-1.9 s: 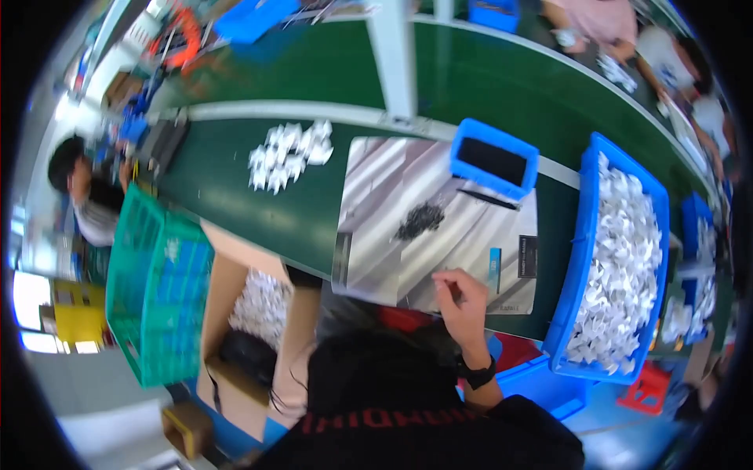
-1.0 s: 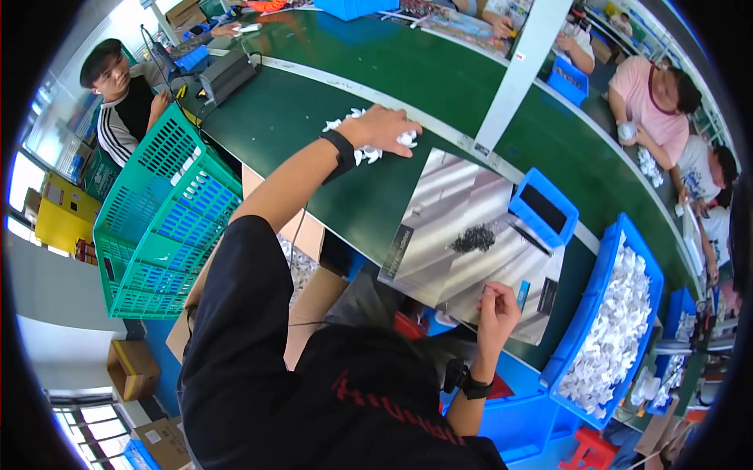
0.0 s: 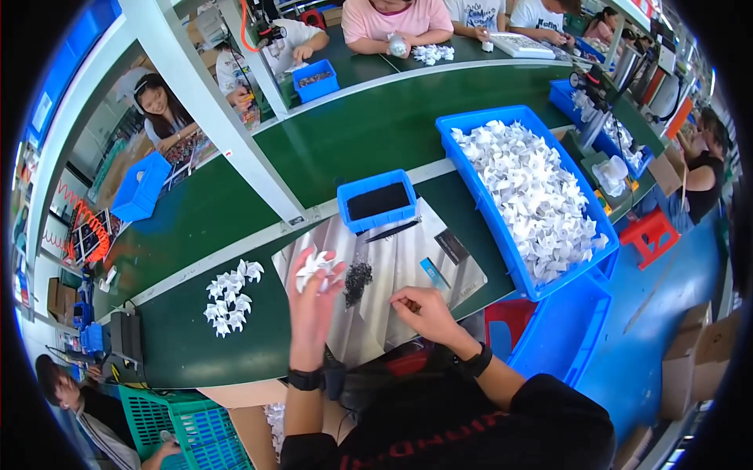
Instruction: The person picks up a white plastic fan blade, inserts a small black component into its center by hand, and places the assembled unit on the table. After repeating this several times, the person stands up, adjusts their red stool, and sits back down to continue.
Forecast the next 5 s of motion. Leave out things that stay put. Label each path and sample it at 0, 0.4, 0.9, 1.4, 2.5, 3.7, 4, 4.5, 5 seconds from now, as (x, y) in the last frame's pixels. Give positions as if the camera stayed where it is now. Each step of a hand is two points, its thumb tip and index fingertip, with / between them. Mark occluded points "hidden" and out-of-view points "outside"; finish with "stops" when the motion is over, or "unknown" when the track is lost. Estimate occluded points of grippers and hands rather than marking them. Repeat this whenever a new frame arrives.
white plastic fan blade: (314, 268) (308, 293) (310, 317) (319, 315) (327, 309) (339, 300) (341, 306) (340, 303) (424, 199)
left hand: (316, 271)/(304, 249) (310, 290)/(305, 272) (315, 306)/(314, 294) (320, 310)/(318, 303) (330, 305)/(333, 295) (349, 305)/(346, 291) (349, 305)/(346, 293) (349, 308)/(345, 297) (343, 305)/(340, 292)
right hand: (394, 303)/(392, 301) (388, 297)/(388, 293) (378, 283)/(378, 278) (370, 294)/(366, 289) (373, 291)/(372, 285) (356, 297)/(357, 292) (356, 298)/(358, 293) (356, 303)/(355, 300) (420, 223)/(415, 210)

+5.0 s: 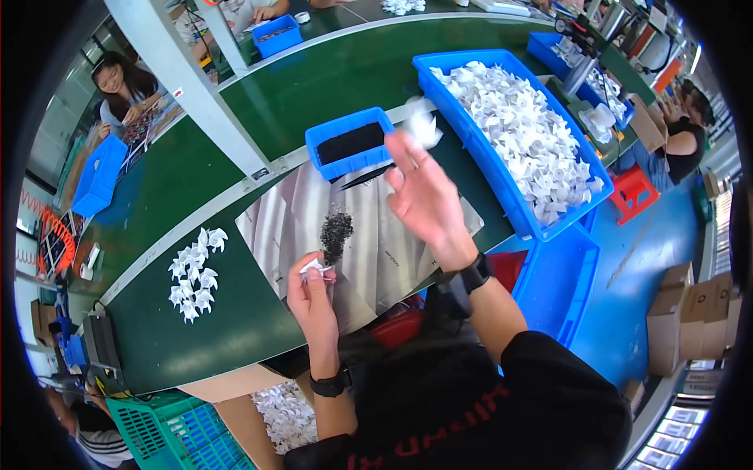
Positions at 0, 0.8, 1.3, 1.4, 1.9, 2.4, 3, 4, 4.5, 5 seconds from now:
white plastic fan blade: (314, 269) (306, 281) (309, 283) (310, 284) (312, 283) (314, 280) (319, 279) (382, 194) hidden hidden
left hand: (323, 268)/(318, 253) (286, 272)/(298, 251) (295, 274)/(307, 254) (296, 274)/(307, 256) (297, 274)/(312, 259) (288, 273)/(300, 244) (291, 273)/(316, 249) (288, 280)/(300, 237) (298, 277)/(310, 249) (305, 273)/(317, 248)
right hand: (413, 159)/(406, 144) (357, 241)/(359, 238) (355, 250)/(358, 243) (356, 251)/(359, 244) (367, 256)/(371, 248) (341, 272)/(339, 271) (326, 278)/(324, 277) (397, 204)/(387, 190) unknown

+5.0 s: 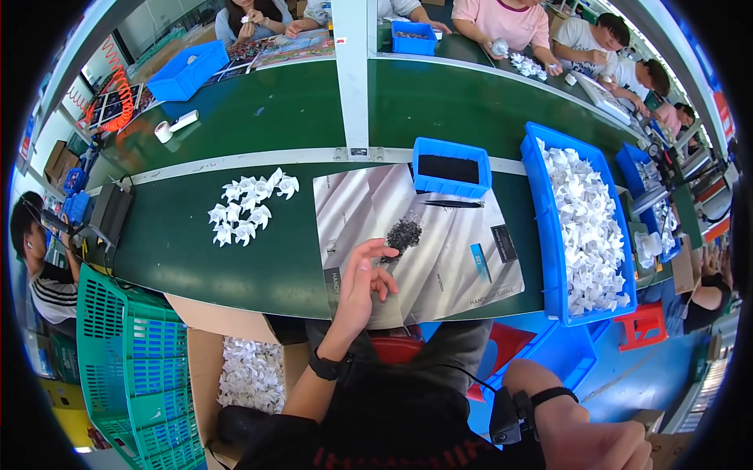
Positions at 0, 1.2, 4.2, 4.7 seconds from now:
white plastic fan blade: hidden hidden (284, 171) (305, 173)
left hand: (363, 256)/(381, 241) (363, 255)/(379, 244) (292, 184)/(284, 160) (322, 188)/(310, 158)

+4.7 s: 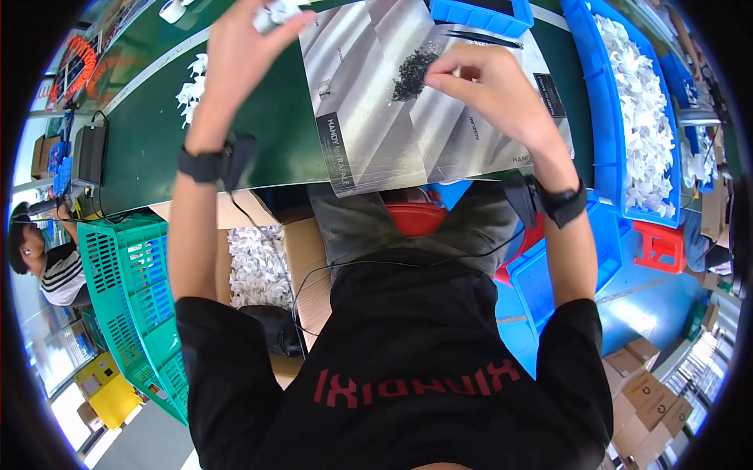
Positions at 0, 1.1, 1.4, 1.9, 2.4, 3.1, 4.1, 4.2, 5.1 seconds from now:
white plastic fan blade: (280, 13) (363, 107) (362, 114) (365, 115) (365, 117) (361, 124) (390, 114) (391, 112) (392, 106)
white plastic fan blade: hidden (340, 114) (343, 119) (345, 120) (347, 125) hidden (369, 142) stops
left hand: (304, 25)/outside (382, 113)/(351, 81) (378, 115)/(361, 91) (378, 113)/(363, 93) (377, 118)/(362, 93) (373, 127)/(364, 104) (391, 130)/(378, 120) (389, 128)/(378, 121) (389, 123)/(380, 122)
right hand: (437, 79)/(436, 77) (410, 75)/(410, 71) (406, 79)/(405, 75) (406, 75)/(408, 72) (411, 80)/(412, 76) (411, 93)/(412, 87) (395, 125)/(403, 115) (399, 122)/(405, 113) (405, 116)/(408, 112)

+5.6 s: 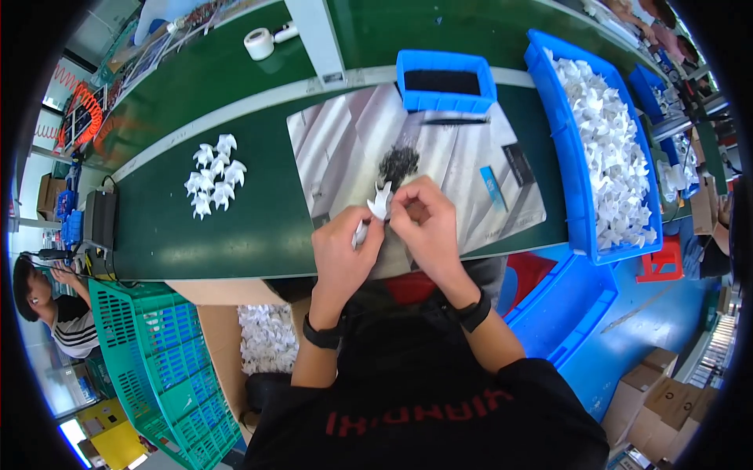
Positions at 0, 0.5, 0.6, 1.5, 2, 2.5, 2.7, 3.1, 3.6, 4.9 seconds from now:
white plastic fan blade: (360, 233) (363, 238) (364, 235) (368, 237) (360, 240) (346, 232) (350, 216) (359, 219) (370, 225) (375, 225)
left hand: (378, 223)/(371, 223) (381, 227)/(373, 226) (381, 223)/(374, 221) (382, 227)/(376, 228) (379, 230)/(371, 229) (357, 235)/(352, 213) (352, 229)/(346, 197) (369, 224)/(361, 202) (391, 235)/(376, 204) (388, 233)/(380, 193)
right hand: (391, 211)/(394, 208) (389, 211)/(393, 208) (391, 208)/(394, 205) (396, 216)/(397, 211) (392, 219)/(391, 212) (477, 160)/(472, 158) (443, 189)/(445, 188) (430, 181)/(431, 177) (432, 186)/(433, 182) (384, 225)/(385, 223)

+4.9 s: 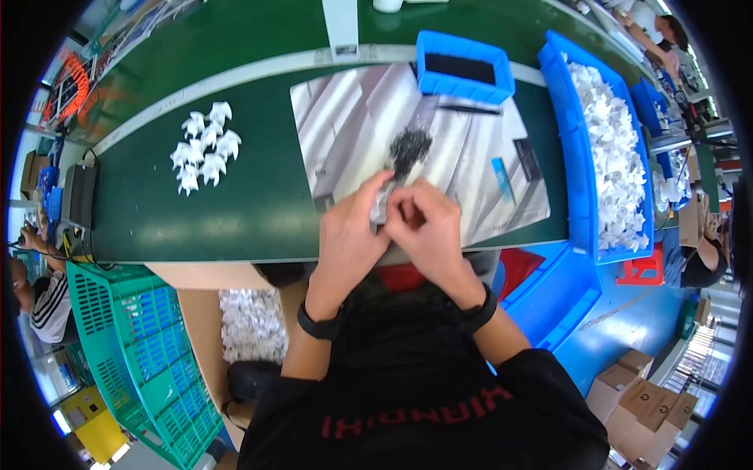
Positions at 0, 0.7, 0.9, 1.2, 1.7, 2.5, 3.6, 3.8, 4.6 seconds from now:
left hand: (393, 215)/(389, 171) (399, 218)/(393, 176) (396, 219)/(392, 179) (397, 217)/(393, 178) (399, 221)/(394, 178) (394, 222)/(392, 181) (395, 221)/(395, 180) (395, 222)/(393, 181) (375, 221)/(370, 169)
right hand: (390, 206)/(393, 203) (396, 211)/(402, 210) (394, 212)/(400, 211) (394, 213)/(399, 210) (396, 211)/(398, 206) (397, 215)/(396, 210) (396, 212)/(398, 208) (394, 215)/(395, 210) (449, 133)/(446, 130)

